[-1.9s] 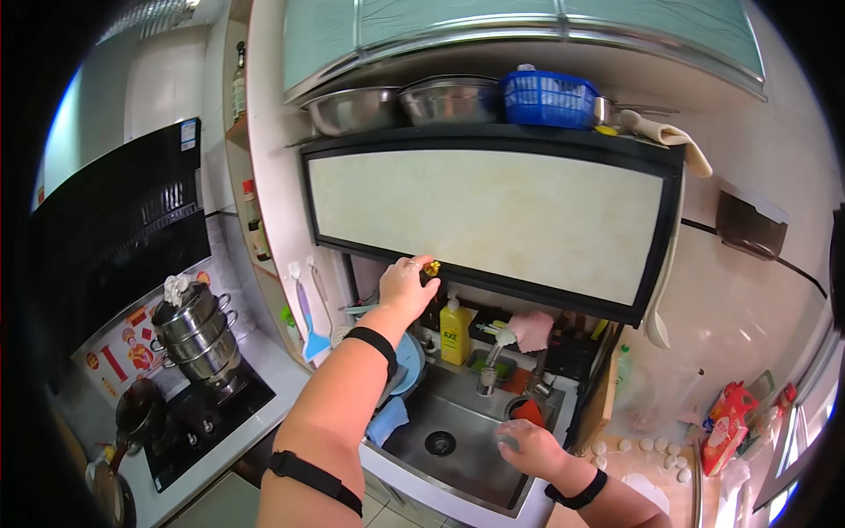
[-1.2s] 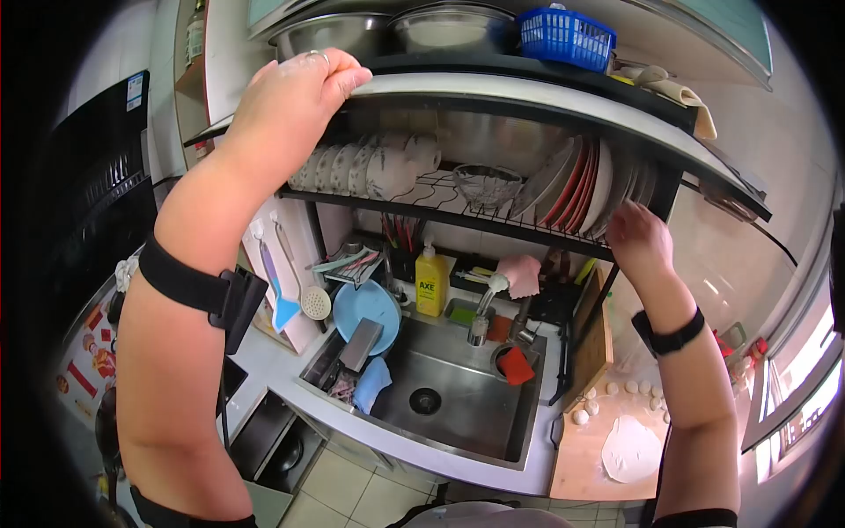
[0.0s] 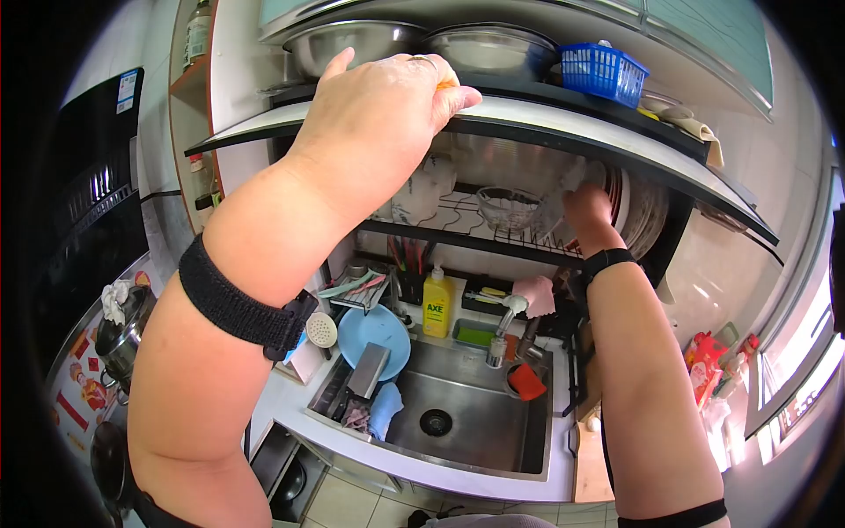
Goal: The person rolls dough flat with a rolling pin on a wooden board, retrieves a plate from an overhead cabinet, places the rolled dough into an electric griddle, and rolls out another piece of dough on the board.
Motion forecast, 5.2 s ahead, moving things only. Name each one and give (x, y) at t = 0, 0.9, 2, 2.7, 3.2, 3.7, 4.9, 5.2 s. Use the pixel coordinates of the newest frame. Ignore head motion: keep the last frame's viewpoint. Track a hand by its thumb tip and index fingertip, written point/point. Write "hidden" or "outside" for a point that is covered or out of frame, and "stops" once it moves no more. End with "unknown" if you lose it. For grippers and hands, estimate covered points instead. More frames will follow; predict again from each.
black-framed cream cabinet door: (508, 116) (500, 169) (372, 184) hidden hidden hidden hidden hidden
white floral-rimmed plate: (560, 201) (575, 339) outside hidden hidden hidden hidden outside
left hand: (463, 93)/(441, 95) (462, 198)/(443, 188) outside unknown
right hand: (564, 196)/(576, 197) (638, 348)/(631, 326) outside unknown

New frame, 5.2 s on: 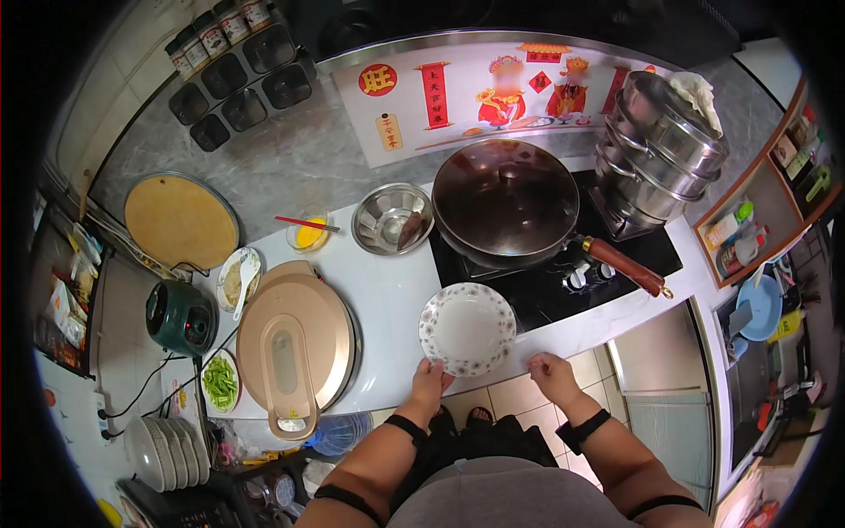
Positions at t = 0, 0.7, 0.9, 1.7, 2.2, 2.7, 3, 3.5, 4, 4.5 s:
gold electric griddle lid: (294, 342) (292, 344) (297, 339) (262, 234) (262, 237) (263, 237) (265, 238) (263, 239) (263, 290) (303, 342)
partly cooked flatbread: hidden hidden hidden (233, 351) (160, 322) (215, 359) (217, 360) (223, 360) (185, 365) hidden
left hand: (441, 361)/(443, 356) (302, 437)/(291, 422) (284, 441)/(285, 431) (166, 222)/(168, 207) (165, 220)/(166, 205) (165, 222)/(167, 208) (166, 224)/(167, 210) (165, 227)/(166, 210) (176, 319)/(175, 307) (287, 441)/(284, 434)
right hand: (533, 367)/(530, 364) (498, 360)/(497, 360) (457, 368)/(454, 368) (311, 326)/(324, 318) (243, 320)/(240, 311) (297, 393)/(300, 389) (311, 361)/(315, 356) (311, 360)/(315, 357) (411, 396)/(412, 393) (471, 488)/(482, 492)

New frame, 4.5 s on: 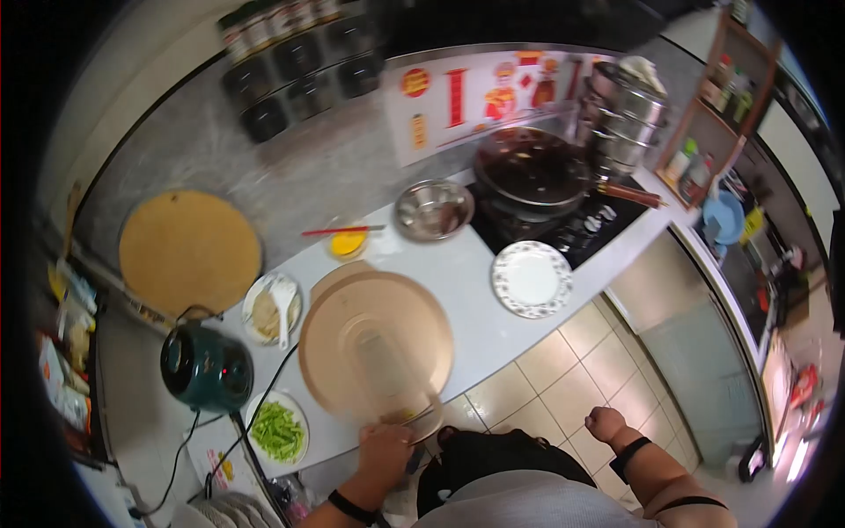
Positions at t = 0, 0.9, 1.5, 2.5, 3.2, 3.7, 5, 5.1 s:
steel rolling pin: hidden (788, 410) (788, 410) (790, 411) (780, 448) (787, 421) (789, 400) (786, 396)
large thin dough sheet: hidden (781, 388) (781, 388) (778, 391) (781, 421) stops
small dough piece: hidden hidden (787, 391) (787, 391) (787, 391) (781, 380) (775, 377) (775, 376)
left hand: (413, 447)/(407, 440) (621, 413)/(609, 406) (748, 391)/(746, 387) (781, 400)/(782, 399) (785, 427)/(786, 426) (779, 387)/(781, 385) (777, 364)/(775, 363) (775, 375)/(773, 371)
right hand: (586, 419)/(593, 421) (672, 510)/(664, 515) (735, 483)/(733, 486) (781, 432)/(783, 431) (770, 467)/(773, 466) (778, 447)/(782, 444) (783, 405)/(784, 399) (781, 400)/(780, 395)

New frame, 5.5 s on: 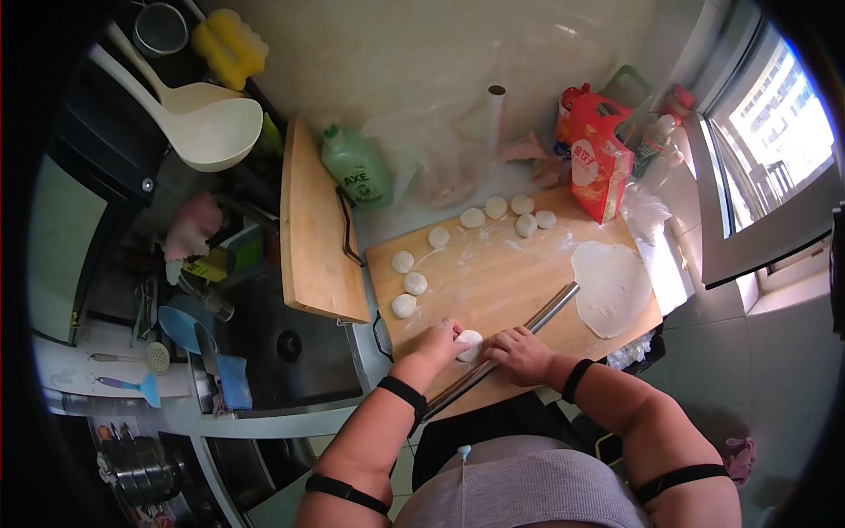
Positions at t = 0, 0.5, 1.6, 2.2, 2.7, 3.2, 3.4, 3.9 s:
steel rolling pin: (499, 356) (477, 315) (494, 361) (491, 360) (469, 335) stops
small dough piece: (467, 346) hidden (474, 363) stops
left hand: (470, 345)/(459, 335) (459, 330)/(453, 329) (463, 361)/(459, 364) (454, 353)/(449, 355) (460, 347)/(450, 346) (468, 349)/(459, 348) (459, 345)/(452, 343) (467, 349)/(457, 349)
right hand: (499, 368)/(487, 355) (452, 302)/(452, 272) (503, 365)/(501, 330) (500, 363)/(500, 326) (448, 312)/(453, 276) stops

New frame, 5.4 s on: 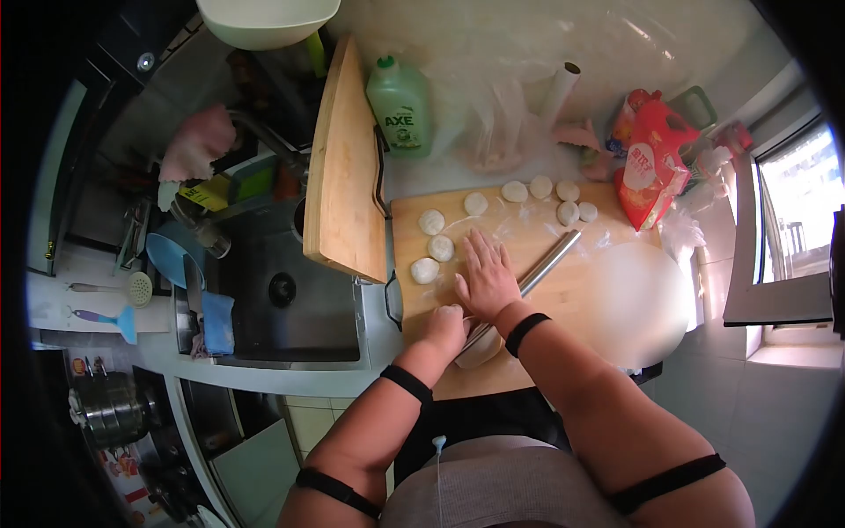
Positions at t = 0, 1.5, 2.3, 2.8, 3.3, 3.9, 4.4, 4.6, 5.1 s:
steel rolling pin: (508, 301) (503, 316) (510, 324) (505, 301) (535, 350) (529, 342) (507, 303) (520, 335) (505, 313)
small dough piece: (478, 345) (465, 347) (463, 342) (469, 338) (469, 354) (467, 357) (472, 359) (469, 355) (471, 365)
left hand: (470, 322)/(459, 320) (462, 324)/(455, 323) (459, 317)/(451, 322) (470, 321)/(456, 322) (437, 341)/(441, 344) (443, 329)/(438, 333) (464, 328)/(455, 330) (455, 327)/(449, 330) (463, 339)/(451, 336)
right hand: (458, 278)/(470, 239) (458, 295)/(473, 253) (477, 318)/(486, 274) (454, 288)/(466, 247) (525, 376)/(531, 335) (508, 362)/(512, 320) (449, 289)/(463, 248) (492, 346)/(499, 302) (456, 300)/(469, 259)

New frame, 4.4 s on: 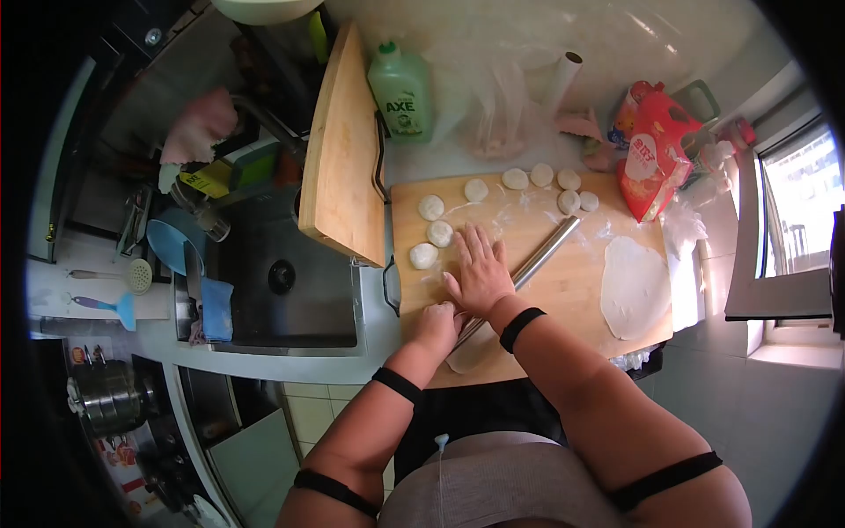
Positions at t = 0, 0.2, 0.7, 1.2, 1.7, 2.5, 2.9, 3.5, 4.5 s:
steel rolling pin: (506, 290) (518, 323) (504, 301) (527, 322) (543, 247) (533, 249) stops
small dough piece: (470, 347) (467, 342) (469, 352) (438, 315) (444, 314) (453, 320) (452, 320) (467, 318) (471, 337)
small dough ball: (541, 174) (541, 174) (541, 174) (541, 174) (541, 174) (489, 230) stops
left hand: (463, 315)/(453, 316) (453, 314)/(447, 317) (462, 326)/(449, 323) (423, 302)/(429, 304) (406, 292)/(436, 284) (420, 297)/(447, 295) (423, 298)/(449, 298) (451, 305)/(471, 298) (442, 323)/(467, 319)
right hand: (448, 274)/(462, 234) (490, 334)/(498, 289) (454, 285)/(468, 245) (526, 336)/(515, 329) (537, 260)/(526, 250) (489, 223)/(485, 200) (528, 192)/(538, 181) (683, 144)/(683, 151) (633, 170)/(634, 172)

